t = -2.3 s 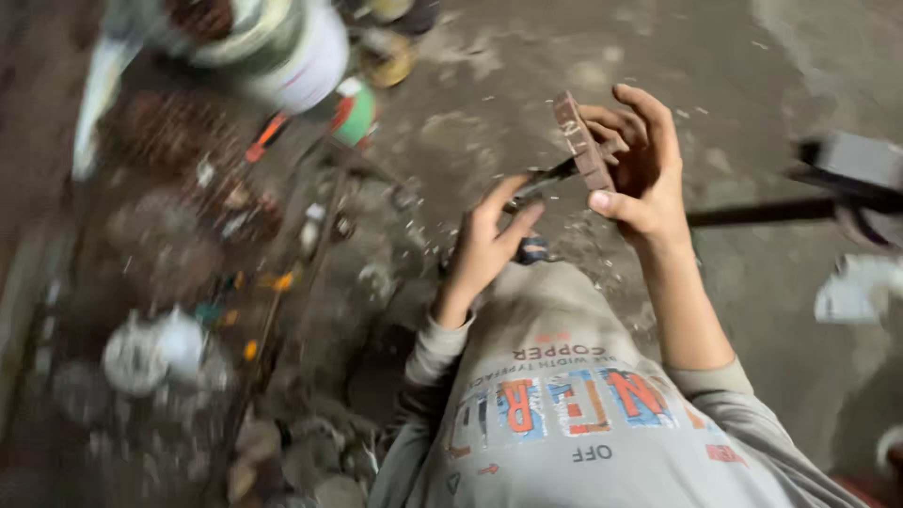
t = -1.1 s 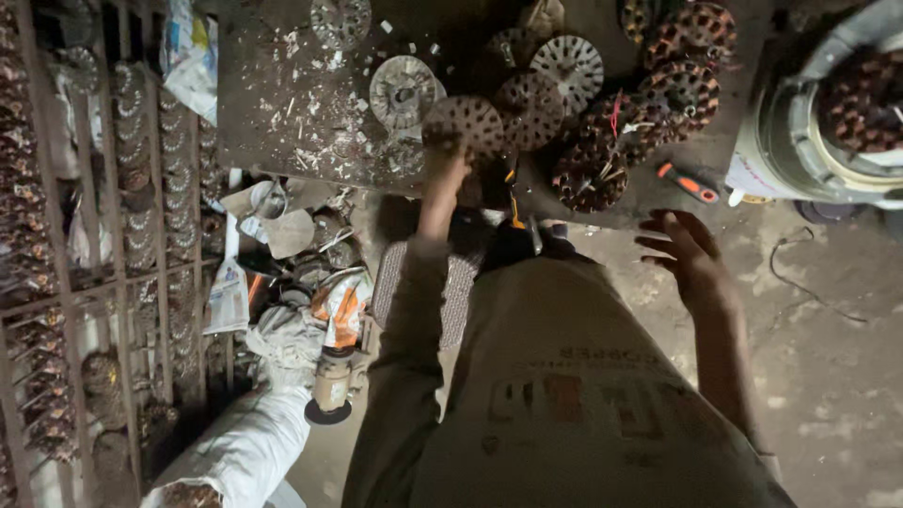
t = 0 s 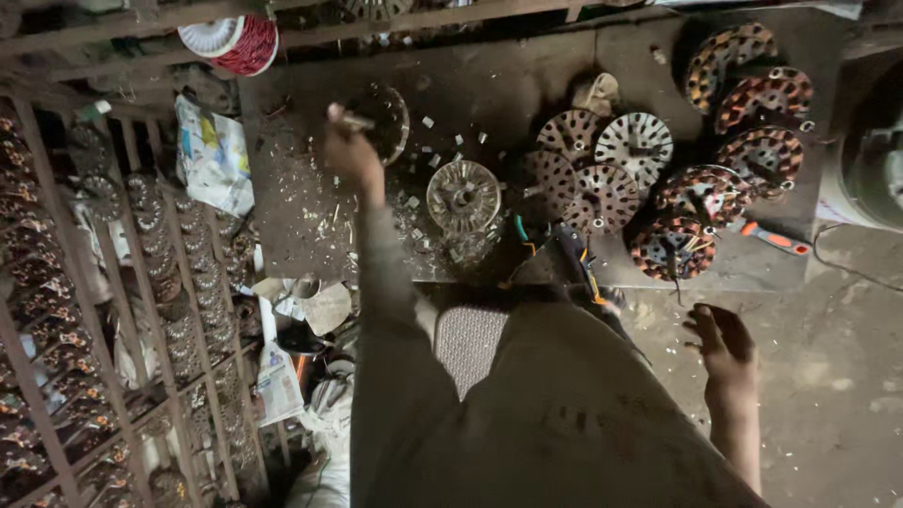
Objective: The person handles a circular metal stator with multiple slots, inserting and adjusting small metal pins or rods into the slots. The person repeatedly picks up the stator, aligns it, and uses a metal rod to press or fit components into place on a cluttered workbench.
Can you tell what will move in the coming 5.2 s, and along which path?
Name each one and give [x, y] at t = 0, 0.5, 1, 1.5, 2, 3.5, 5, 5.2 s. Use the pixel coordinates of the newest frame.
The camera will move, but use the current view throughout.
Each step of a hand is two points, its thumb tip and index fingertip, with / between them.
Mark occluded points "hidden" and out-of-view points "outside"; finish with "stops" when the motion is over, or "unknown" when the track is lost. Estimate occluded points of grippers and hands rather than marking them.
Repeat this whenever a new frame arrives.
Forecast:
slotted stator with shaft and white inserts: [372, 124] [680, 330] outside outside outside outside outside outside
left hand: [335, 94]/[355, 103] [668, 329]/[695, 319] outside outside outside outside outside outside
right hand: [706, 308]/[702, 302] [858, 458]/[814, 345] outside outside outside outside outside outside

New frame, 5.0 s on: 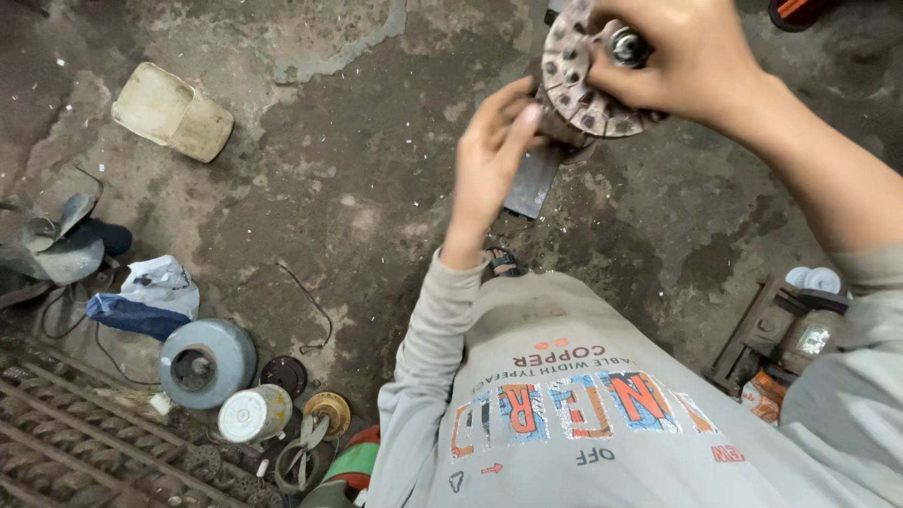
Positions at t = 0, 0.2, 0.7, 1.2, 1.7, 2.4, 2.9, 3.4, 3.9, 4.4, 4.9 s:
slotted stator with shaft and white inserts: [607, 65] [603, 80] [589, 82] [615, 58] [592, 77] [560, 170] [564, 173] [568, 167] [581, 157] [598, 160] [625, 162]
left hand: [521, 113]/[515, 84] [443, 131]/[438, 107] [411, 163]/[408, 143] [404, 163]/[404, 144] [434, 157]/[431, 136] [541, 165]/[539, 108] [509, 190]/[503, 152] [527, 183]/[538, 159] [552, 178]/[550, 161] [599, 192]/[581, 174] [632, 206]/[620, 182]
right hand: [612, 54]/[613, 37] [588, 78]/[588, 54] [587, 72]/[581, 49] [597, 52]/[589, 29] [589, 65]/[588, 42] [546, 138]/[540, 106] [577, 143]/[552, 126] [578, 139]/[557, 130] [597, 133]/[574, 124] [625, 137]/[593, 129] [649, 143]/[614, 133]

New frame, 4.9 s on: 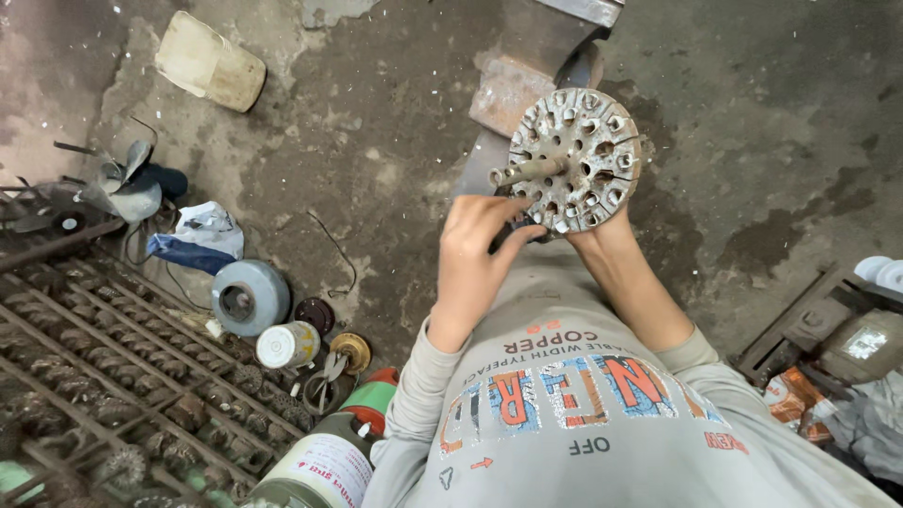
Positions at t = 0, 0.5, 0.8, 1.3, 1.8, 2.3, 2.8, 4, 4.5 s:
slotted stator with shaft and white inserts: [574, 161] [581, 165] [589, 165] [585, 175] [589, 166] [595, 172] [594, 167] [587, 179] [588, 179]
left hand: [533, 229]/[517, 204] [540, 232]/[540, 218] [552, 229]/[547, 219] [552, 233]/[543, 224] [521, 228]/[516, 210] [481, 215]/[474, 208] [554, 246]/[548, 232] [548, 233]/[544, 220] [562, 236]/[564, 217]
right hand: [602, 141]/[565, 128] [616, 147]/[584, 130] [623, 154]/[593, 131] [619, 153]/[589, 129] [623, 157]/[590, 136] [629, 158]/[597, 135] [638, 161]/[599, 138] [625, 163]/[595, 140] [625, 167]/[589, 146]

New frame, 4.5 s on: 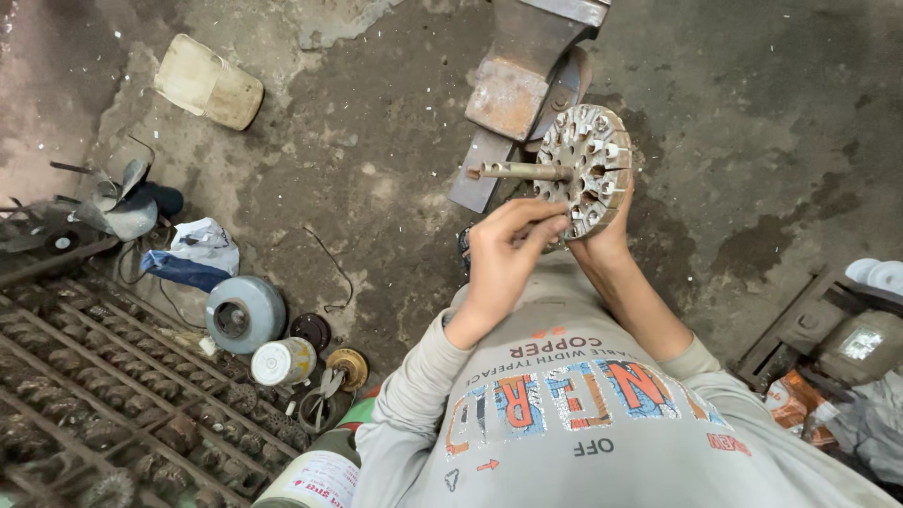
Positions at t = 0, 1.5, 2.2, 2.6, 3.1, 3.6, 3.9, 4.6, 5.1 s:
slotted stator with shaft and white inserts: [583, 172] [545, 151] [501, 173] [486, 159] [470, 151] [475, 151] [478, 152] [471, 147] [466, 165]
left hand: [560, 222]/[562, 202] [517, 234]/[496, 190] [454, 170]/[455, 128] [437, 152]/[459, 129] [433, 152]/[451, 137] [438, 151]/[454, 141] [436, 150]/[456, 143] [437, 149]/[460, 139] [437, 149]/[467, 139]
right hand: [619, 159]/[583, 140] [571, 143]/[563, 135] [506, 182]/[480, 183] [505, 177]/[482, 173] [444, 176]/[461, 170] [450, 181]/[461, 178] [458, 175]/[461, 172] [442, 165]/[446, 158] [470, 187]/[487, 184]

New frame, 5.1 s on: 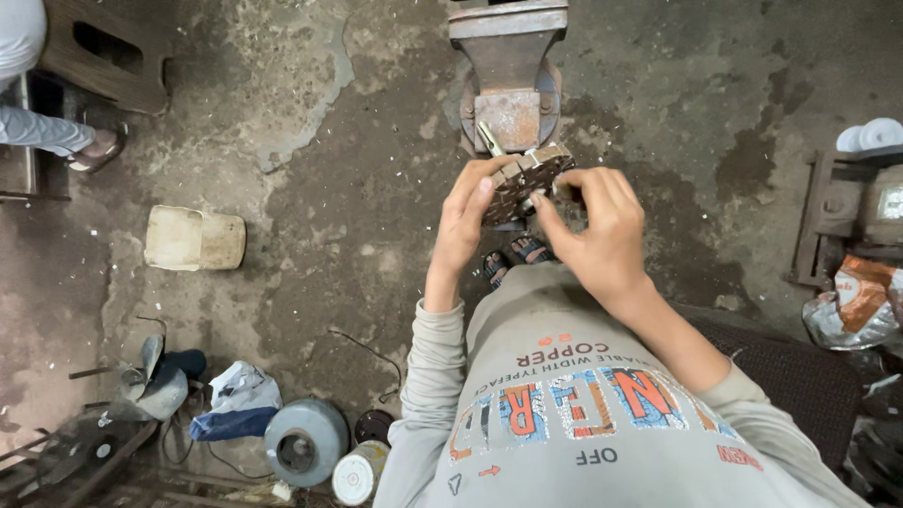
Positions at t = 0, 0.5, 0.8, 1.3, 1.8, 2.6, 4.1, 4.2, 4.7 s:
slotted stator with shaft and white inserts: [525, 185] [530, 166] [528, 181] [522, 184] [523, 185] [524, 184] [533, 176] [530, 176] [512, 178]
left hand: [490, 183]/[508, 164] [490, 182]/[497, 161] [492, 178]/[505, 154] [491, 169]/[513, 146] [487, 160]/[509, 163] [507, 169]/[503, 132] [517, 173]/[528, 150] [521, 183]/[528, 157] [484, 175]/[462, 144]
right hand: [541, 200]/[558, 190] [522, 186]/[535, 187] [547, 202]/[566, 194] [550, 192]/[560, 179] [539, 191]/[559, 179] [542, 184]/[550, 181] [549, 175]/[558, 144] [550, 177]/[557, 144] [526, 162]/[534, 140]

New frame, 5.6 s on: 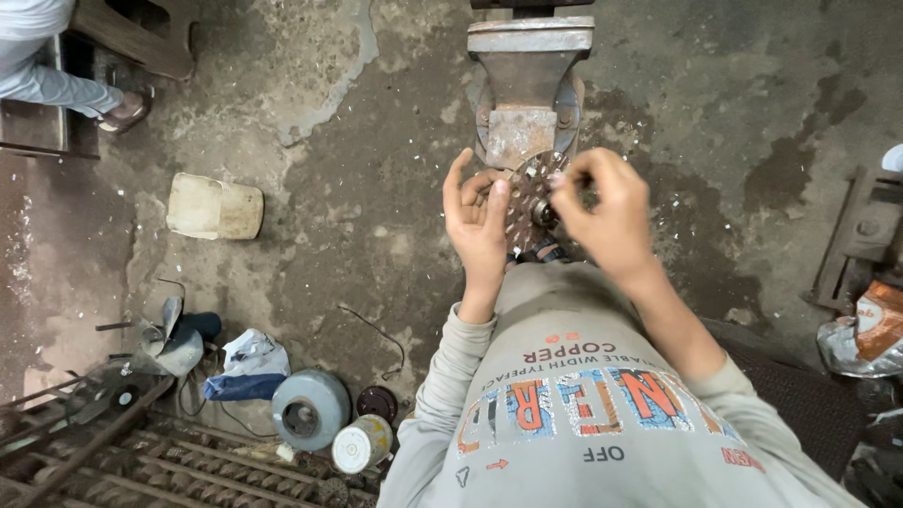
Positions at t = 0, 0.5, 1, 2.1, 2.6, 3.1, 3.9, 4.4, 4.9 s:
left hand: [502, 187]/[470, 155] [502, 183]/[496, 149] [502, 185]/[490, 151] [513, 172]/[509, 135] [512, 170]/[499, 133] [512, 170]/[493, 130] [509, 171]/[489, 126] [514, 167]/[513, 136] [512, 170]/[501, 131]
right hand: [556, 178]/[568, 170] [544, 179]/[554, 166] [533, 184]/[536, 174] [542, 207]/[549, 163] [544, 191]/[552, 161] [543, 171]/[557, 161] [589, 161]/[602, 165] [548, 177]/[560, 176] [585, 174]/[593, 183]

